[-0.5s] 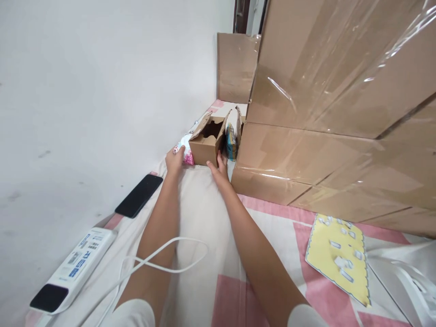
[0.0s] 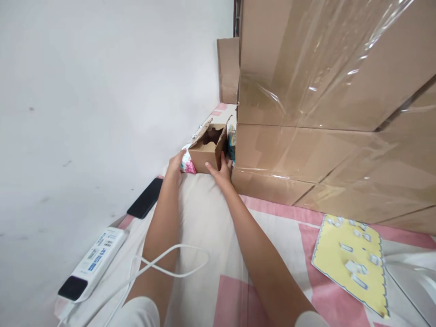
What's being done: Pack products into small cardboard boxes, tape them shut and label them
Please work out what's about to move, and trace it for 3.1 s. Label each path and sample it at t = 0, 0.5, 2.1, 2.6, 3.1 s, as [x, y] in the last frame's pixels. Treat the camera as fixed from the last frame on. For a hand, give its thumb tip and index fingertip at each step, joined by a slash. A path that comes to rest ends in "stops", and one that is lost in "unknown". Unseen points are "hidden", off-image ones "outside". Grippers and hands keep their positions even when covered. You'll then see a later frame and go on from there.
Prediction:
small open cardboard box: [208, 150] [206, 151] outside outside outside
white and pink soft packet: [187, 160] [184, 161] [253, 281] [259, 257] [261, 259]
left hand: [187, 150]/[186, 153] [182, 151]/[185, 154] [245, 284]/[242, 271] [240, 255]/[239, 240] [246, 263]/[242, 238]

